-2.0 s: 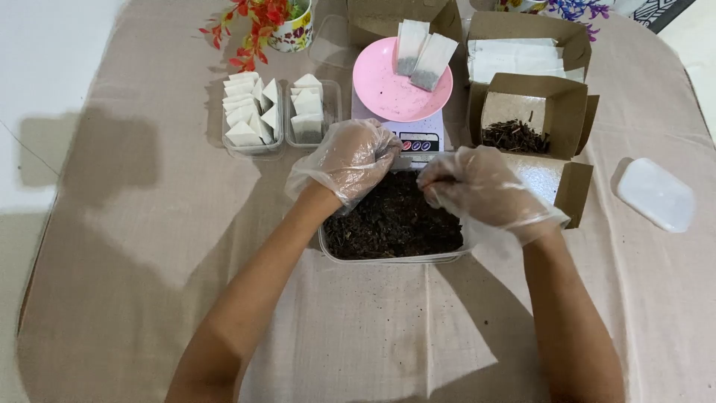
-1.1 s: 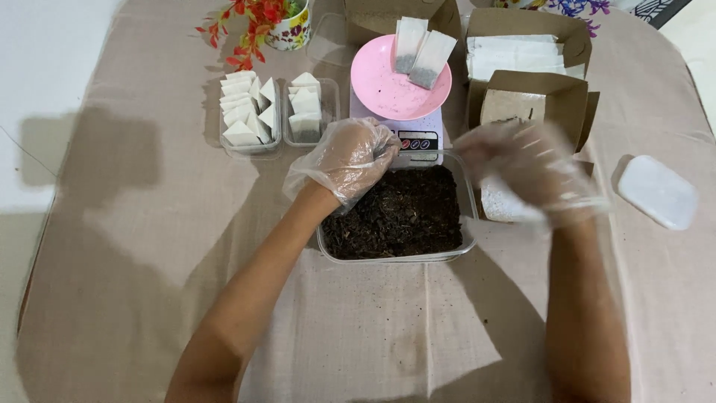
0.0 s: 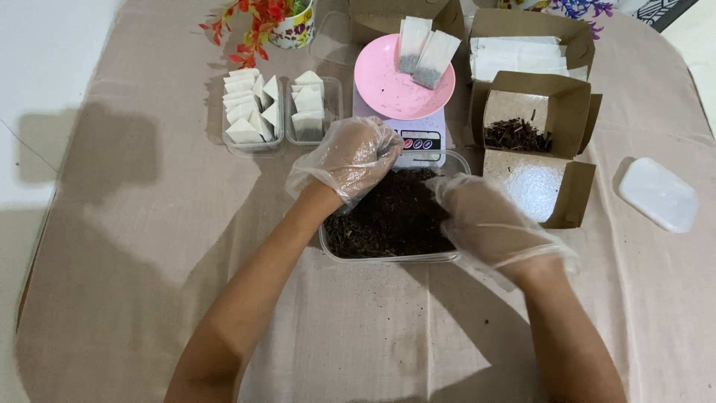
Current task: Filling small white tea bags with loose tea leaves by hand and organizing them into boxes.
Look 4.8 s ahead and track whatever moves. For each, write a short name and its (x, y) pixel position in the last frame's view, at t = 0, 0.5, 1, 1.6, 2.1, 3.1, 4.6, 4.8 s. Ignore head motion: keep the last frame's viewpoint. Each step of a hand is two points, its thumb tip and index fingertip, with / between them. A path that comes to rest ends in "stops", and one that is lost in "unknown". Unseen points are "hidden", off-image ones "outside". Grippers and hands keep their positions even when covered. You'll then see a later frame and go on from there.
right hand: (442, 216)/(426, 211) (431, 216)/(420, 216) (404, 196)/(392, 193) (418, 195)/(415, 188) (441, 221)/(437, 227) (409, 200)/(393, 197) (423, 194)/(415, 193) (399, 204)/(395, 195)

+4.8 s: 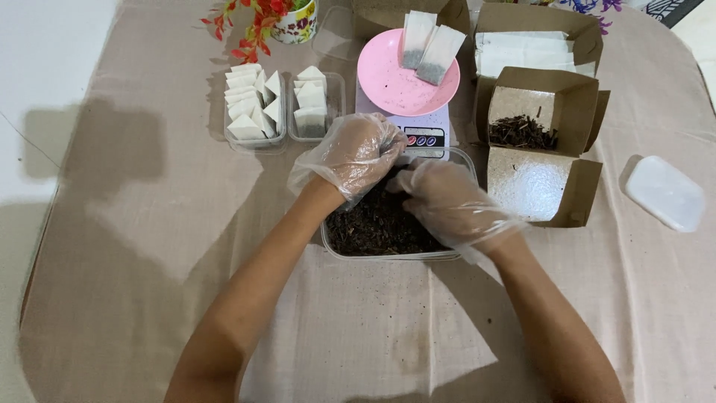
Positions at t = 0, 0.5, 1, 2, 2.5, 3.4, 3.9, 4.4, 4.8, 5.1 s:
pinch of dark tea stems: hidden hidden hidden (431, 178) (413, 175) (459, 149) (536, 113) hidden hidden hidden
left hand: (406, 144)/(383, 155) (405, 142)/(385, 151) (404, 141)/(385, 153) (369, 199)/(370, 205) (403, 172)/(408, 177) (373, 160)/(363, 177) (342, 152)/(349, 163) (365, 149)/(350, 145) (356, 148)/(349, 148) (366, 154)/(353, 151)
right hand: (402, 201)/(399, 192) (424, 186)/(420, 186) (423, 200)/(423, 198) (428, 191)/(433, 194) (425, 181)/(416, 182) (457, 157)/(458, 152) (543, 116)/(530, 104) (382, 210)/(375, 203) (406, 200)/(410, 198) (421, 192)/(425, 198)

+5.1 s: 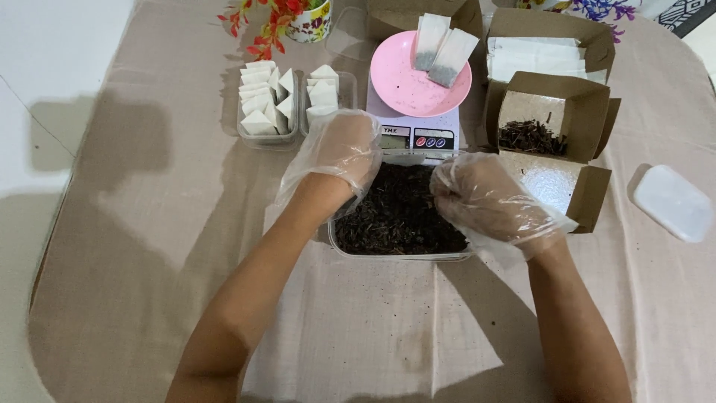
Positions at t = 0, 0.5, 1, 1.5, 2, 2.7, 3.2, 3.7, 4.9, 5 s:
pinch of dark tea stems: hidden hidden hidden (431, 175) (534, 132) hidden hidden hidden hidden hidden
left hand: (377, 154)/(363, 151) (384, 155)/(367, 147) (393, 156)/(371, 150) (388, 151)/(368, 143) (365, 154)/(362, 163) (388, 158)/(368, 142) (391, 156)/(368, 143) (378, 169)/(365, 150) (380, 151)/(367, 157) (382, 151)/(366, 157)
right hand: (430, 193)/(434, 199) (404, 189)/(394, 189) (376, 189)/(369, 190) (430, 174)/(420, 175) (535, 128)/(528, 127) (418, 211)/(416, 199) (437, 187)/(433, 187) (422, 206)/(422, 195) (567, 114)/(551, 105) (566, 121)/(550, 104)

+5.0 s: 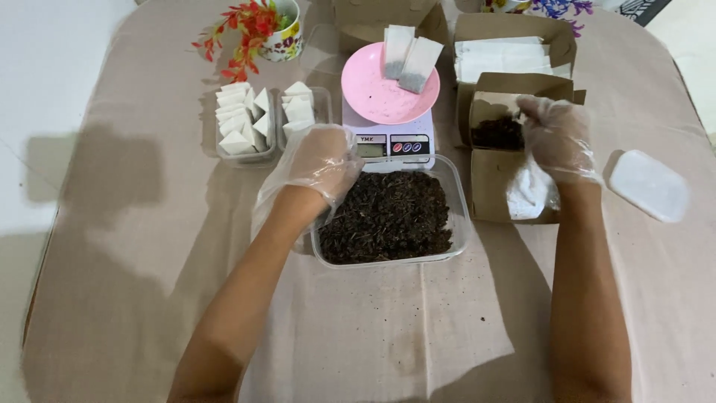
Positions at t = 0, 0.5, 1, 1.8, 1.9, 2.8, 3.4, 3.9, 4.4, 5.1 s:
left hand: (358, 160)/(342, 168) (363, 161)/(347, 170) (364, 163)/(345, 166) (365, 157)/(345, 152) (369, 160)/(346, 153) (368, 162)/(346, 152) (367, 160)/(347, 154) (369, 162)/(347, 149) (364, 161)/(346, 159) (368, 161)/(347, 152)
right hand: (533, 116)/(516, 101) (442, 212)/(424, 192) (396, 204)/(394, 199) (389, 203)/(380, 200) (382, 206)/(369, 207) (396, 200)/(385, 196) (415, 197)/(412, 194) (409, 189)/(408, 186) (412, 191)/(406, 195) (411, 196)/(408, 196)

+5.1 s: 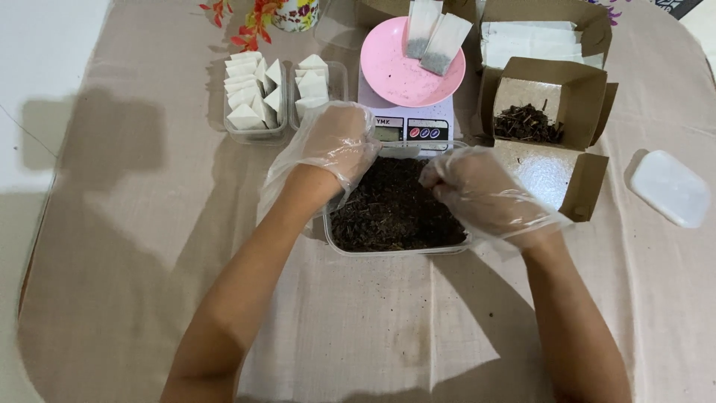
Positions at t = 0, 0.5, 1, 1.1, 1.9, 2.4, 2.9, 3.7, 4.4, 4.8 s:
pinch of dark tea stems: (431, 185) (434, 178) (564, 100) (563, 101) hidden hidden hidden hidden hidden hidden
left hand: (384, 144)/(361, 134) (382, 139)/(363, 141) (366, 138)/(354, 151) (366, 142)/(354, 151) (385, 141)/(360, 139) (380, 146)/(358, 146) (377, 146)/(366, 151) (381, 145)/(363, 149) stops
right hand: (430, 184)/(426, 184) (441, 176)/(428, 175) (569, 103)/(556, 95) (572, 103)/(558, 91) (441, 177)/(433, 178) (416, 198)/(416, 208) (407, 189)/(404, 194) (446, 177)/(434, 176) (436, 206)/(427, 195) (438, 179)/(430, 170)

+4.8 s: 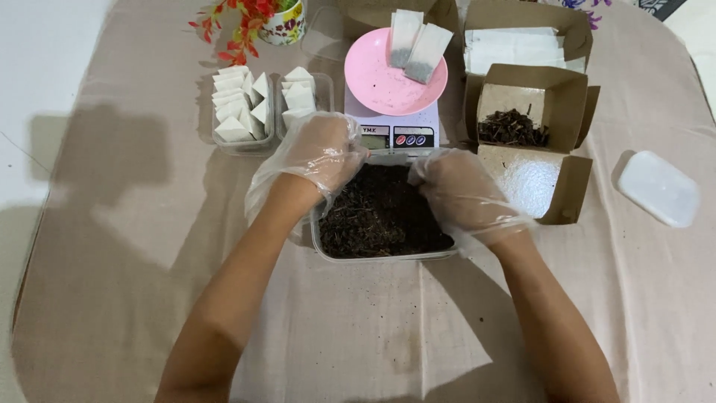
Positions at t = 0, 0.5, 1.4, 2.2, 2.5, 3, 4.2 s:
pinch of dark tea stems: hidden hidden hidden hidden (372, 186) (440, 122) hidden
left hand: (365, 150)/(348, 155) (370, 146)/(347, 143) (365, 138)/(366, 136) (384, 130)/(376, 131) (376, 130)/(372, 135) (375, 140)/(372, 136) (376, 130)/(375, 129)
right hand: (424, 185)/(416, 176) (396, 196)/(390, 195) (388, 182)/(381, 193) (369, 193)/(369, 190) (371, 176)/(366, 179) (448, 129)/(438, 120) (351, 190)/(359, 187)

